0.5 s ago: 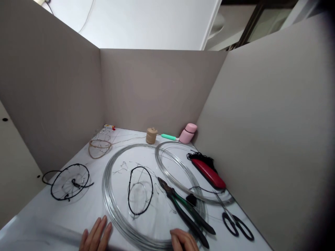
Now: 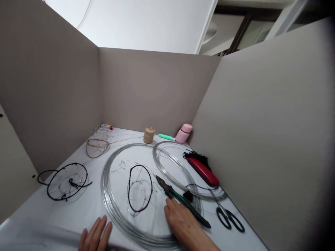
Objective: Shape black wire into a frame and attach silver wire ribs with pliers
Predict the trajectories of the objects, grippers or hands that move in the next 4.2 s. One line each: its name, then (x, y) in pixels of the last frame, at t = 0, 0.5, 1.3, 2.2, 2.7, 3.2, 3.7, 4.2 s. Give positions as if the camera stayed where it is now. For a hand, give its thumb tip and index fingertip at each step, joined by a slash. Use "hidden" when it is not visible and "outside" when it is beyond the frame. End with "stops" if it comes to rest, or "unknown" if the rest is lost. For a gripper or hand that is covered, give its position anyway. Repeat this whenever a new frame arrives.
black oval wire frame with silver ribs: (140, 189) (140, 189) (140, 189) (140, 189) (140, 189) (139, 187) (132, 174) (130, 175)
right hand: (175, 211)/(167, 213) (174, 211)/(168, 218) (169, 202)/(161, 205) (168, 220)/(166, 214) (161, 195)/(157, 197) (153, 185)/(148, 191) (144, 176)/(141, 178) (145, 181)/(141, 184)

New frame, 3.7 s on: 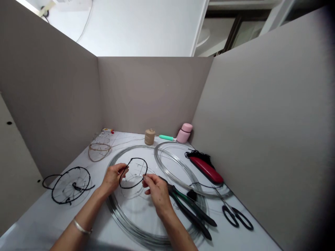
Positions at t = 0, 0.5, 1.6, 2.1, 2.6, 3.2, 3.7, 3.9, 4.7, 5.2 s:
black oval wire frame with silver ribs: (133, 175) (132, 176) (133, 168) (127, 165) (130, 170) (137, 179) (137, 185) (138, 185) (138, 182) (138, 173)
left hand: (128, 169)/(129, 172) (127, 171)/(128, 168) (138, 178)/(139, 174) (128, 169)/(128, 174) (118, 166)/(117, 171) (125, 175)/(123, 184) (124, 174)/(122, 183) (128, 175)/(126, 183) (130, 175)/(126, 183) (130, 171)/(128, 179)
right hand: (145, 175)/(143, 178) (146, 180)/(143, 185) (157, 169)/(158, 170) unknown

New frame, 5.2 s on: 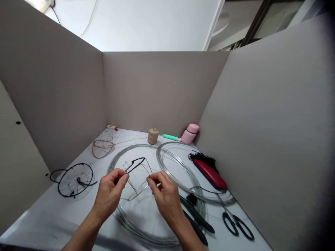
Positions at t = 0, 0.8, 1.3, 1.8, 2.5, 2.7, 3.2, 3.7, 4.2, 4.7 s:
black oval wire frame with silver ribs: (138, 176) (133, 185) (132, 203) (133, 200) (128, 200) (132, 198) (135, 195) (137, 198) (135, 192) (135, 192)
left hand: (129, 174)/(127, 181) (118, 187)/(123, 190) (133, 190)/(134, 196) (128, 186)/(132, 191) (130, 189)/(136, 196) (131, 183)/(138, 180) (116, 169)/(123, 164) (129, 178)/(129, 171) (116, 178)/(119, 170) (117, 176)/(125, 172)
right hand: (149, 178)/(149, 185) (144, 182)/(144, 185) (136, 191)/(136, 195) (140, 191)/(145, 167) (140, 187)/(136, 176) (144, 181)/(137, 178) (143, 174)/(143, 175) (144, 182)/(142, 182) (175, 189)/(171, 189) (150, 175)/(147, 179)

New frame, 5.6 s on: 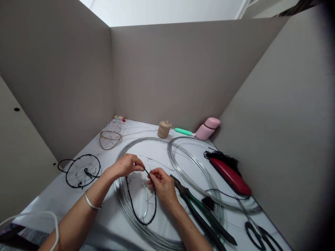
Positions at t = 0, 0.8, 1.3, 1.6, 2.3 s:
black oval wire frame with silver ribs: (141, 195) (145, 207) (139, 206) (147, 212) (149, 213)
left hand: (143, 169)/(145, 170) (145, 172)/(148, 176) (150, 174)/(150, 179) (151, 179)/(153, 181) (151, 178)/(156, 182)
right hand: (150, 173)/(150, 177) (154, 182)/(150, 185) (152, 183)/(149, 187) (152, 181)/(150, 183) (149, 186)/(148, 186)

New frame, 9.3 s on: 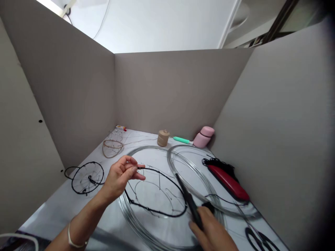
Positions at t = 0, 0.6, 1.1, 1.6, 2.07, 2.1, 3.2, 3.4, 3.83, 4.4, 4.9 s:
black oval wire frame with silver ribs: (155, 192) (156, 213) (159, 222) (156, 226) (159, 226) (159, 226) (160, 225) (160, 221) (158, 212) (150, 192) (151, 195)
green-handled pliers: hidden (168, 196) (156, 183) (156, 183) (156, 183) (156, 183) (156, 183) (156, 183) (156, 183) (169, 199) (169, 196)
left hand: (137, 165)/(135, 164) (144, 178)/(140, 176) (149, 185)/(147, 187) (149, 190)/(143, 195) (149, 185)/(148, 188) (150, 185)/(149, 188) (151, 187)/(154, 189) (151, 185)/(154, 186) (150, 180)/(151, 181) (138, 165)/(141, 166) (138, 165)/(140, 167)

